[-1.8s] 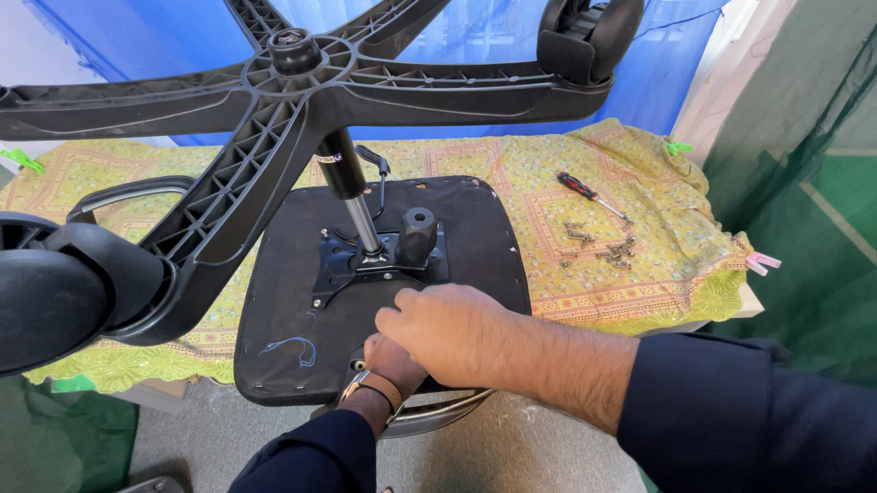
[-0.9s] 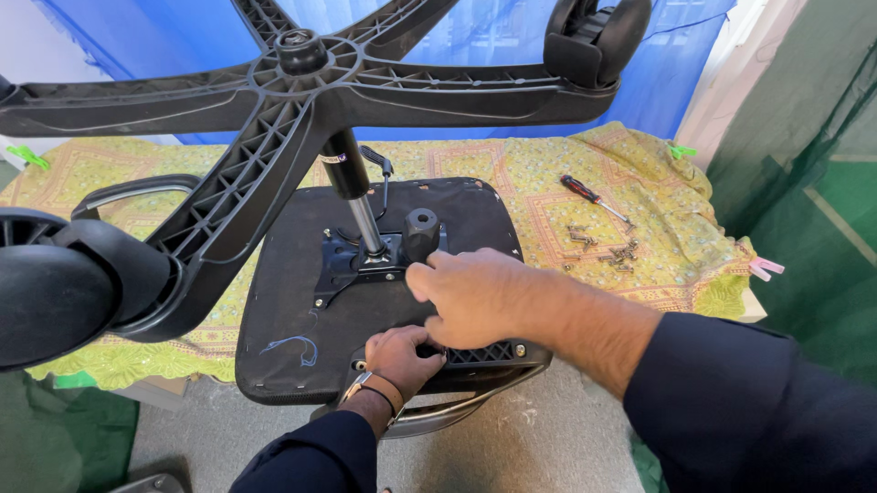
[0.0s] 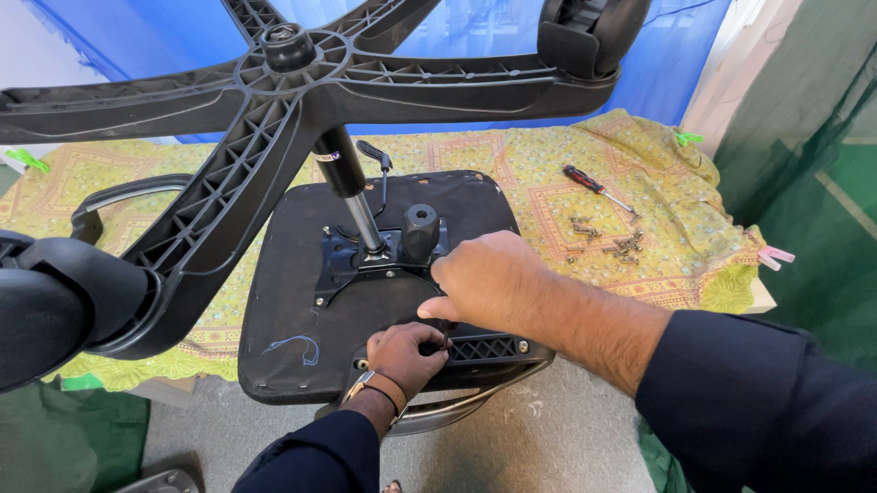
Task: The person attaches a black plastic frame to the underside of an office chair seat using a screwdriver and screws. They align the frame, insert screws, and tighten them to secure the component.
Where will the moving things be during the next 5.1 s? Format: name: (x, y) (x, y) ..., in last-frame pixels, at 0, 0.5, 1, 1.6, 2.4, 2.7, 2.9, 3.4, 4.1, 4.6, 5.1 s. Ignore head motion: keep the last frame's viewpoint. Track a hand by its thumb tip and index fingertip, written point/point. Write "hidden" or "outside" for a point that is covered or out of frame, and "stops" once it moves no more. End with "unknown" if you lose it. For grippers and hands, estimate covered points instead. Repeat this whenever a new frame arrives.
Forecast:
black-handled screwdriver: (445, 323) (552, 265) (533, 259) (535, 290) stops
black plastic armrest frame: (462, 359) (460, 359) (457, 359) (459, 362) (427, 366) (421, 373) (420, 375) (419, 383) (416, 384) (413, 378) (414, 377)
metal screw: hidden hidden hidden (573, 265) (410, 324) (377, 339) (370, 347) (364, 358) (357, 354) stops
left hand: (445, 355)/(444, 350) (444, 355)/(442, 352) (442, 356)/(440, 351) (438, 358)/(439, 350) (371, 413)/(337, 360) (375, 404)/(341, 383) (376, 409)/(347, 386) (367, 411)/(346, 394) (361, 404)/(342, 392) stops
right hand: (432, 320)/(462, 291) (571, 273)/(569, 283) (530, 285)/(554, 281) (582, 259)/(578, 252) (421, 322)/(424, 317) (384, 340)/(384, 333) (375, 343)/(370, 337) (371, 352)/(371, 345) (355, 357)/(358, 353) stops

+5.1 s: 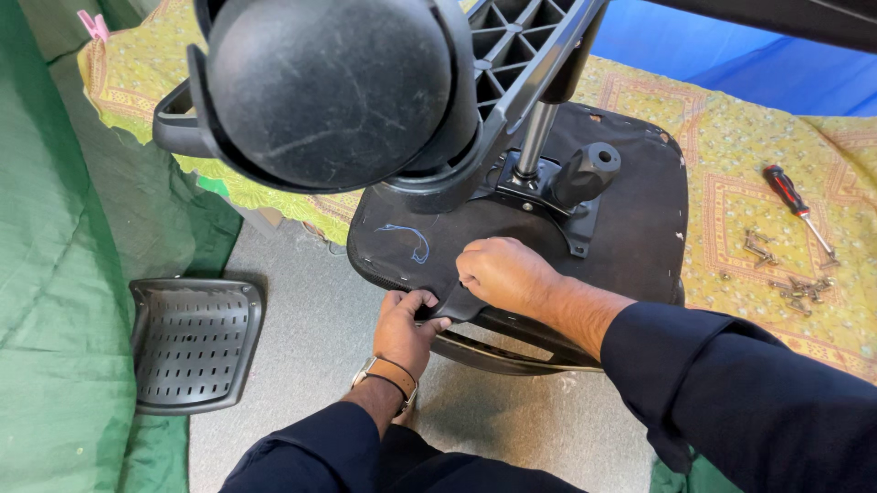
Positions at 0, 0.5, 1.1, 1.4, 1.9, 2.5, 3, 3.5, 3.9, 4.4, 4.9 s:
black-handled screwdriver: (685, 300) (685, 300) (685, 300) (685, 300) (685, 300) (685, 300) (685, 300) (678, 296) (673, 294) (737, 270) (833, 362)
black plastic armrest frame: (510, 326) (516, 321) (514, 325) (514, 328) (518, 317) (513, 323) (509, 322) (551, 326) (548, 325) (560, 331) (548, 326)
left hand: (447, 324)/(436, 306) (449, 325)/(437, 305) (448, 325)/(437, 306) (448, 325)/(437, 304) (449, 327)/(437, 305) (448, 323)/(437, 300) (447, 326)/(435, 302) (474, 294)/(472, 279) (471, 291)/(465, 283) (497, 308)/(500, 287) (648, 357)/(654, 337)
right hand: (468, 281)/(474, 282) (470, 281)/(474, 276) (472, 285)/(473, 285) (470, 292)/(469, 288) (468, 291)/(468, 269) (468, 288)/(481, 280) (473, 294)/(501, 280) (644, 302)/(654, 302) (677, 319)/(698, 296) (755, 290)/(748, 284) outside

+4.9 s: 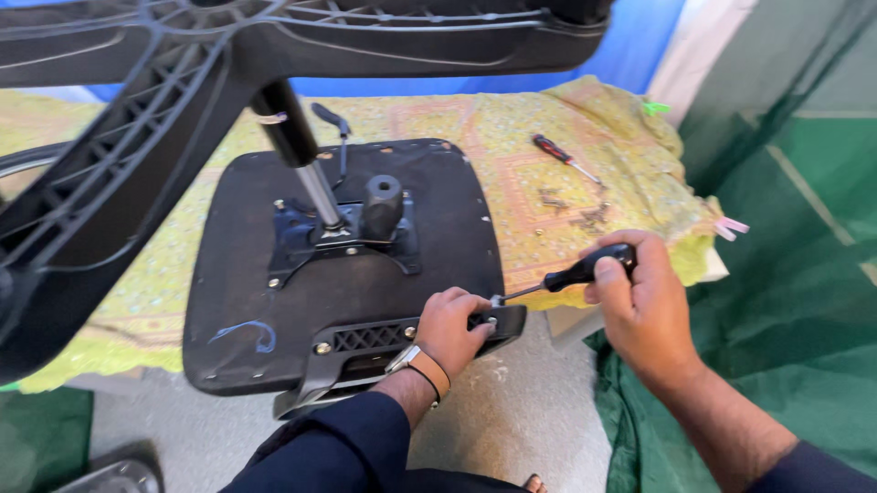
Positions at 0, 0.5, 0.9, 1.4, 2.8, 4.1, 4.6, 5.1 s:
black-handled screwdriver: (569, 275) (564, 282) (557, 282) (513, 284) (296, 306) (292, 328) (285, 326) (282, 325)
left hand: (489, 328)/(485, 310) (495, 324)/(494, 316) (494, 323)/(495, 315) (478, 328)/(479, 309) (325, 344)/(317, 343) (305, 354)/(281, 360) (305, 340)/(306, 360) (307, 339)/(296, 367)
right hand: (606, 261)/(607, 243) (571, 278)/(583, 255) (565, 283)/(570, 259) (537, 292)/(515, 269) (320, 306)/(299, 286) (313, 326)/(305, 297) (310, 321)/(305, 295) (289, 300)/(303, 279)

